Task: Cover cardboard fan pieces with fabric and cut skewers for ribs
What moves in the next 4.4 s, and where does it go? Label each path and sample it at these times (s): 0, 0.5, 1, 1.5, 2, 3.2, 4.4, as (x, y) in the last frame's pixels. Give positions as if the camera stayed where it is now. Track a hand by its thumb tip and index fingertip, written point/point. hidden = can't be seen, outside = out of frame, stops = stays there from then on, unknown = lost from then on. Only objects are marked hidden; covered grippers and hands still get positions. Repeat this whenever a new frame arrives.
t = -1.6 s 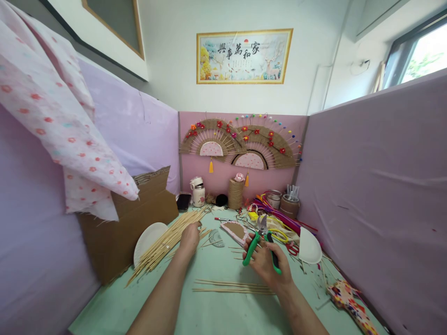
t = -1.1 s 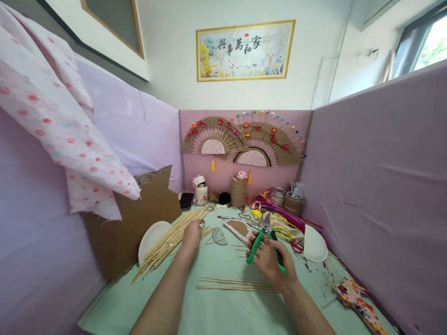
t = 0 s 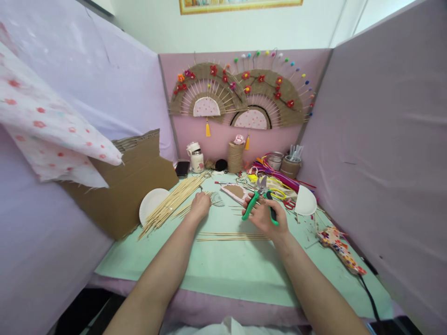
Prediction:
green-handled cutters: (261, 198) (297, 195) (288, 195) (280, 193) (273, 195) (247, 206) (247, 209)
bamboo skewer: (230, 234) (230, 234) (230, 234) (226, 234) (222, 226) (237, 170) (234, 184)
left hand: (209, 203)/(210, 204) (248, 184)/(248, 184) (251, 209)/(251, 209) (246, 229)/(250, 233) (240, 222)/(243, 221) (230, 176)/(235, 175) (234, 190)/(239, 193)
right hand: (264, 200)/(256, 193) (297, 194)/(294, 185) (290, 194)/(286, 185) (279, 195)/(275, 185) (274, 196)/(268, 184) (248, 213)/(240, 204) (245, 217)/(240, 206)

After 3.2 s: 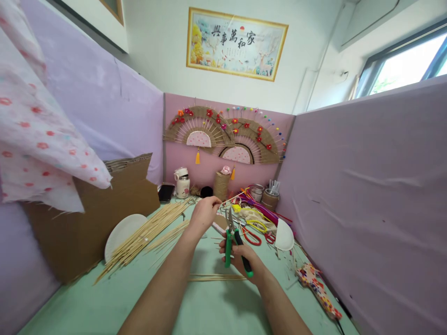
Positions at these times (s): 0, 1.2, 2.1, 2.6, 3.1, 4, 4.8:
green-handled cutters: (233, 240) (232, 244) (232, 244) (232, 244) (233, 244) (242, 237) (261, 231)
bamboo skewer: (225, 202) (221, 215) (220, 217) (221, 217) (221, 219) (178, 228) hidden
left hand: (217, 206)/(222, 205) (221, 221)/(224, 225) (221, 223)/(224, 228) (221, 223)/(223, 228) (223, 224)/(225, 229) (182, 221)/(186, 218) (214, 236)/(216, 238)
right hand: (233, 247)/(226, 237) (230, 252)/(225, 240) (229, 252)/(224, 241) (228, 252)/(224, 241) (227, 252)/(227, 244) (237, 239)/(238, 235) (257, 231)/(255, 227)

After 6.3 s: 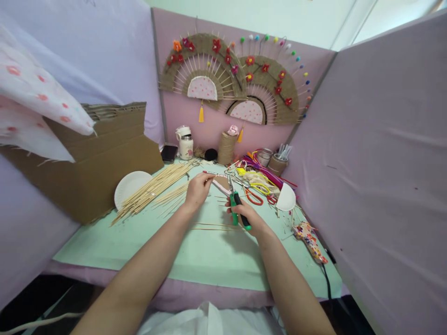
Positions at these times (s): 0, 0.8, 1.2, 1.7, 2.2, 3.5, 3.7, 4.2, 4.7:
green-handled cutters: (235, 201) (233, 204) (232, 204) (232, 204) (233, 205) (257, 191) (261, 191) (261, 191) (235, 202)
bamboo skewer: (219, 176) (219, 184) (218, 184) (217, 186) (217, 187) hidden hidden hidden hidden
bamboo skewer: (219, 228) (219, 228) (219, 228) (219, 228) (219, 228) (219, 228) (232, 227) (222, 202) (218, 177)
left hand: (212, 178)/(216, 177) (220, 186)/(226, 185) (221, 187)/(226, 187) (221, 188)/(226, 188) (221, 189)/(227, 190) (222, 204)/(224, 203) (227, 223)/(229, 224) (216, 203)/(220, 205) (210, 181)/(217, 177)
right hand: (233, 208)/(229, 200) (229, 212)/(225, 203) (229, 213)/(225, 204) (228, 213)/(225, 204) (227, 214)/(227, 208) (253, 196)/(249, 186) (257, 195)/(251, 184) (256, 198)/(249, 183) (232, 211)/(227, 200)

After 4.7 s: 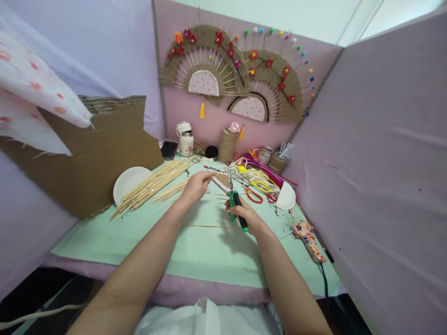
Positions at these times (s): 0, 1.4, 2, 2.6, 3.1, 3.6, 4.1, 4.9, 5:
green-handled cutters: (235, 199) (230, 204) (229, 204) (229, 204) (228, 204) (230, 206) (240, 200) (256, 190) (255, 190)
bamboo skewer: (218, 174) (216, 185) (213, 185) (213, 186) (213, 186) (214, 187) (201, 184) hidden hidden
left hand: (210, 178)/(217, 174) (213, 187)/(222, 186) (214, 187)/(223, 186) (212, 189)/(222, 187) (211, 189)/(222, 187) (211, 191)/(222, 191) (207, 185)/(213, 182) (225, 230)/(226, 227) (222, 225)/(225, 226)
right hand: (231, 209)/(227, 197) (227, 213)/(222, 202) (226, 213)/(222, 203) (226, 213)/(221, 202) (225, 214)/(222, 203) (226, 216)/(225, 208) unknown

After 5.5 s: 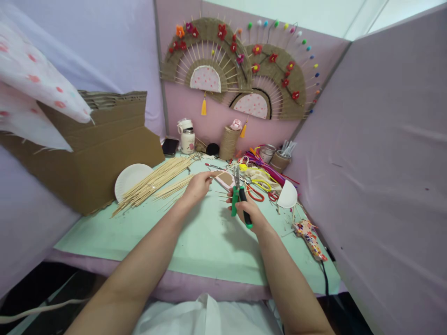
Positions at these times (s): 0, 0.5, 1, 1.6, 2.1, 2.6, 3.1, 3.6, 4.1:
green-handled cutters: (238, 195) (233, 199) (234, 200) (233, 200) (232, 201) (235, 202) (241, 195) (238, 199) (236, 196)
bamboo skewer: (215, 175) (218, 173) (220, 178) (219, 179) (220, 180) (219, 183) (186, 181) hidden hidden
left hand: (210, 180)/(217, 176) (212, 178)/(221, 174) (216, 182)/(226, 180) (216, 184)/(226, 181) (216, 184)/(227, 183) (217, 186)/(227, 185) (200, 179)/(200, 173) (235, 188)/(236, 186) (235, 190)/(236, 188)
right hand: (237, 204)/(232, 190) (230, 208)/(226, 198) (229, 208)/(226, 198) (229, 208)/(226, 198) (229, 208)/(226, 199) (230, 205)/(232, 200) (235, 200)/(234, 193) (231, 202)/(232, 195) (231, 203)/(231, 195)

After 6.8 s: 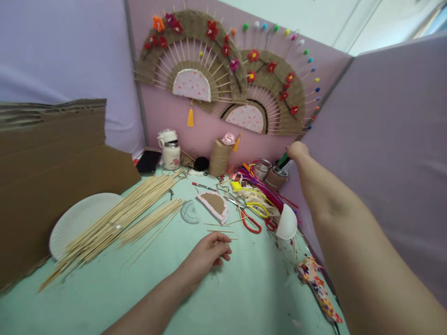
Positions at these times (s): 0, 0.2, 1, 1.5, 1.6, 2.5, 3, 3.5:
green-handled cutters: (284, 161) (279, 168) (286, 170) stops
bundle of short bamboo skewers: (153, 221) (153, 221) (158, 217) (166, 214) (167, 214) (216, 219) (224, 227) (223, 230)
left hand: (228, 245)/(229, 243) (228, 246)/(229, 243) (165, 231)/(158, 216) (161, 226)/(162, 218) (161, 226)/(162, 218) (221, 240)/(218, 242) (227, 252)/(221, 258) (226, 252)/(226, 251)
right hand: (285, 149)/(291, 151) (282, 155)/(288, 158) (233, 207)/(236, 200) (221, 230)/(220, 225) (220, 231)/(219, 226) (225, 233)/(221, 223) (221, 238)/(216, 225) (220, 240)/(215, 231)

